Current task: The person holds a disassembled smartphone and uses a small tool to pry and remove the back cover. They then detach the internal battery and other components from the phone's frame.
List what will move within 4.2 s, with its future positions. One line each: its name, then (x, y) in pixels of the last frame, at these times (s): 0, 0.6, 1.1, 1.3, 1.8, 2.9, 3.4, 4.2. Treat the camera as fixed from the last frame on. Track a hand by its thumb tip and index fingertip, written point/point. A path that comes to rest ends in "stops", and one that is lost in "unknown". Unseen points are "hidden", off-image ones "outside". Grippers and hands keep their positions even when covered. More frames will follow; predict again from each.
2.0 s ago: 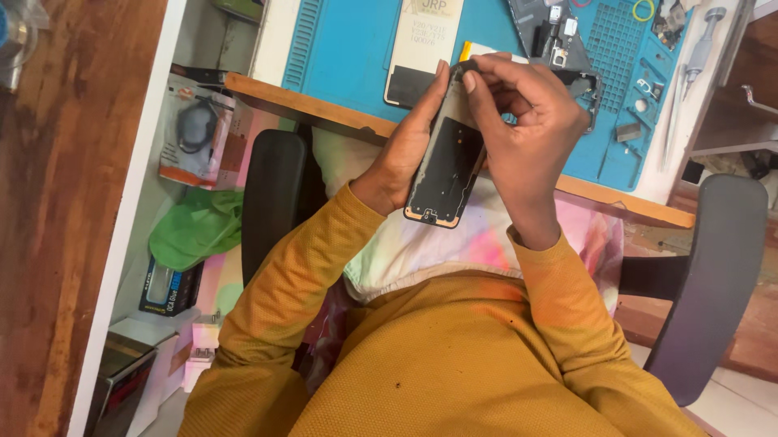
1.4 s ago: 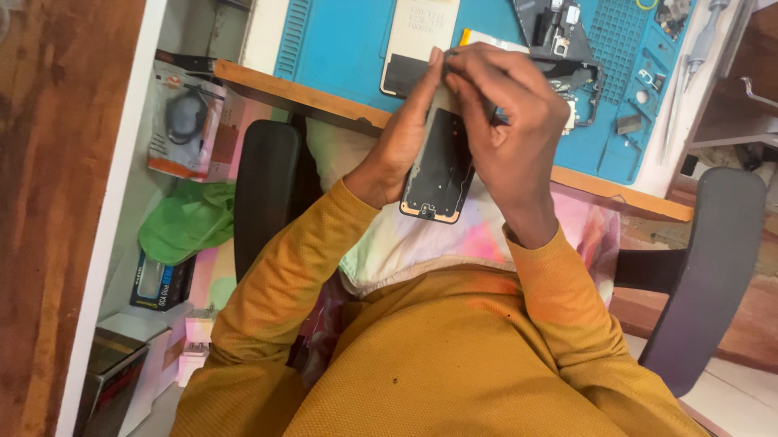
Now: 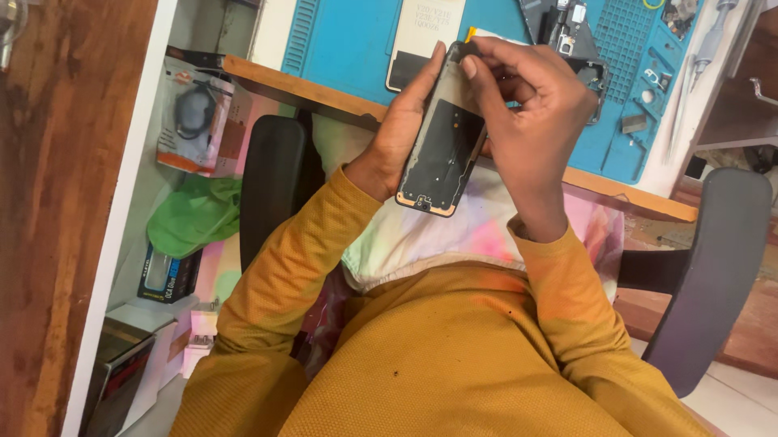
black and grey smartphone frame: (449, 134) (447, 132) (445, 125) (443, 121) (443, 117) (447, 128) (440, 121) (440, 127)
left hand: (434, 51)/(491, 63) (437, 46)/(503, 53) (437, 39)/(485, 55) (428, 40)/(474, 56) (421, 27)/(475, 41) (425, 47)/(477, 61) (415, 34)/(454, 52) (422, 40)/(480, 43)
right hand: (471, 60)/(480, 37) (468, 56)/(478, 36) (429, 128)/(431, 112) (409, 174)/(408, 158) (434, 148)/(434, 128) (448, 60)/(447, 45) (418, 200)/(410, 189) (453, 49)/(459, 30)

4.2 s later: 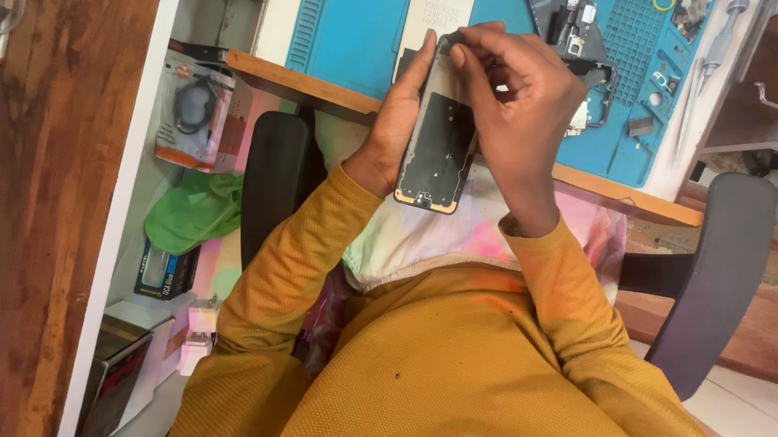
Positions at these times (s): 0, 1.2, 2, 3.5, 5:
left hand: (428, 38)/(486, 42) (413, 29)/(468, 43) (433, 40)/(481, 56) (429, 37)/(488, 50) (413, 30)/(464, 51)
right hand: (460, 48)/(466, 29) (445, 120)/(447, 96) (462, 51)/(469, 33) (467, 76)/(475, 46) (425, 147)/(423, 130)

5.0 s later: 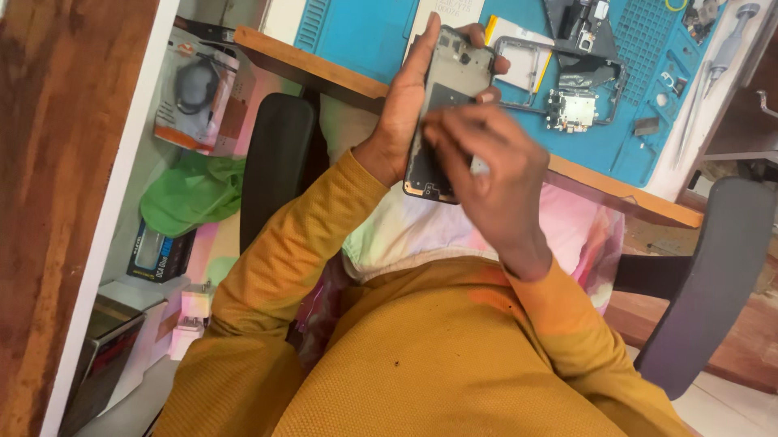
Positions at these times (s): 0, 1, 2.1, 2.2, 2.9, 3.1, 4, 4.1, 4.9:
black and grey smartphone frame: (450, 112) (437, 102) (440, 106) stops
left hand: (425, 18)/(476, 42) (409, 1)/(460, 27) (421, 3)/(467, 36) stops
right hand: (432, 137)/(431, 119) (413, 161)/(413, 143) (425, 182)/(403, 170) (426, 180)/(403, 170) (426, 171)/(407, 163) (429, 171)/(409, 168) (414, 173)/(407, 164) (414, 174)/(407, 165) (417, 168)/(407, 159)

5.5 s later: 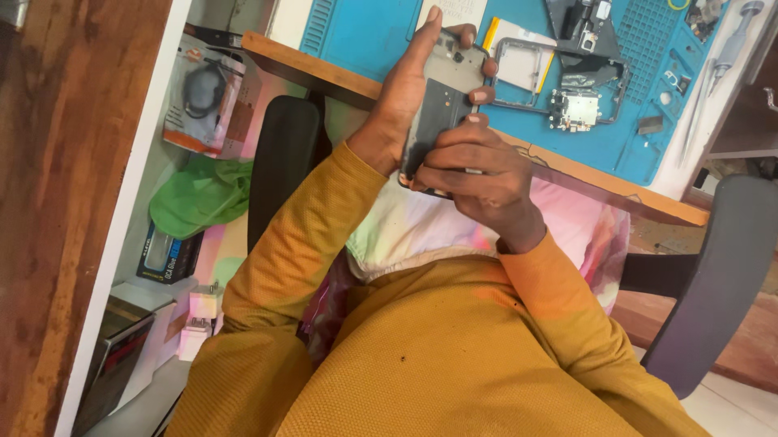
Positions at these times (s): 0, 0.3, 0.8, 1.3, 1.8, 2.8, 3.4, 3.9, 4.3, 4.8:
black and grey smartphone frame: (445, 114) (444, 110) (447, 112) (467, 166) (497, 157) (500, 118) (501, 137) (498, 138) (497, 139) (492, 143)
left hand: (432, 9)/(464, 47) (430, 7)/(464, 44) (437, 7)/(472, 44) (448, 41)/(516, 58) (433, 52)/(529, 49) (501, 98)/(501, 29) (504, 114)/(502, 59) (503, 109)/(504, 60) (503, 134)/(497, 57) (499, 132)/(493, 62)
right hand: (422, 178)/(418, 175) (415, 176)/(417, 171) (424, 179)/(420, 172) (463, 131)/(464, 137) (573, 55)/(567, 52) (566, 50)/(561, 60) (524, 66)/(534, 54) (515, 71)/(525, 57) (508, 75)/(517, 62) (500, 78)/(508, 66)

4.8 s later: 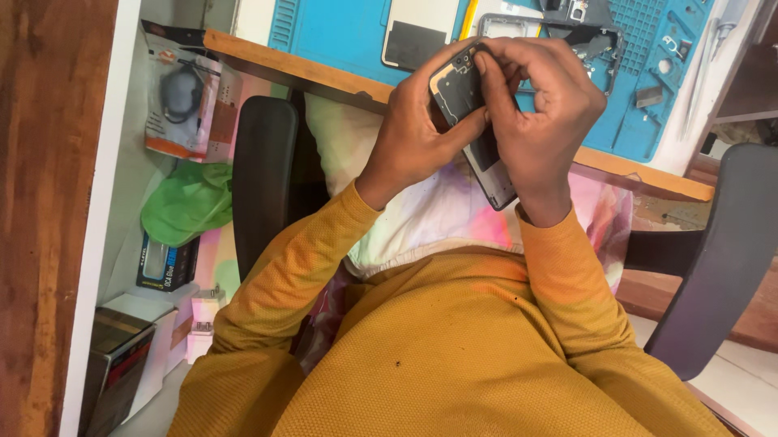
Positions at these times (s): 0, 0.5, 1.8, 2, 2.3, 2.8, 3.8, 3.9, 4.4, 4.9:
right hand: (485, 56)/(492, 42) (481, 60)/(487, 50) (487, 49)/(496, 42) (481, 60)/(490, 46) (487, 46)/(495, 42) (492, 42)/(500, 36) (481, 61)/(486, 47) (490, 54)/(497, 44) (505, 52)/(516, 38) (500, 54)/(509, 42)

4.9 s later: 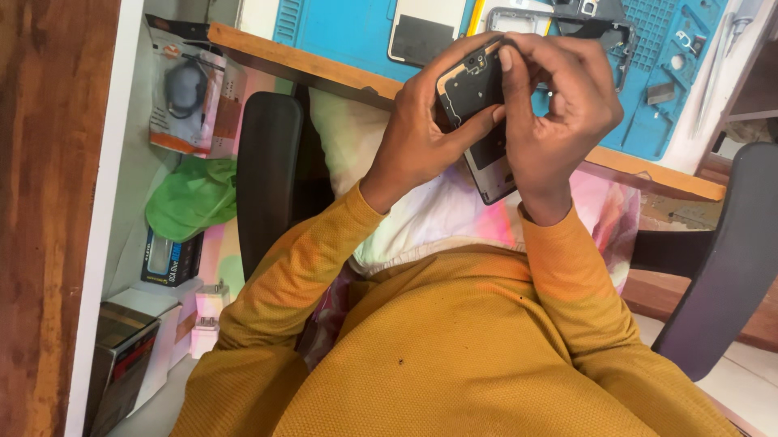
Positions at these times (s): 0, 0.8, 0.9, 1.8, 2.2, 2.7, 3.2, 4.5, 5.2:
right hand: (509, 50)/(519, 38) (615, 33)/(595, 49) (590, 35)/(592, 47) (511, 51)/(524, 31) (507, 53)/(520, 35) (497, 57)/(509, 40) (494, 60)/(507, 45) (496, 61)/(509, 45) (480, 71)/(492, 52)

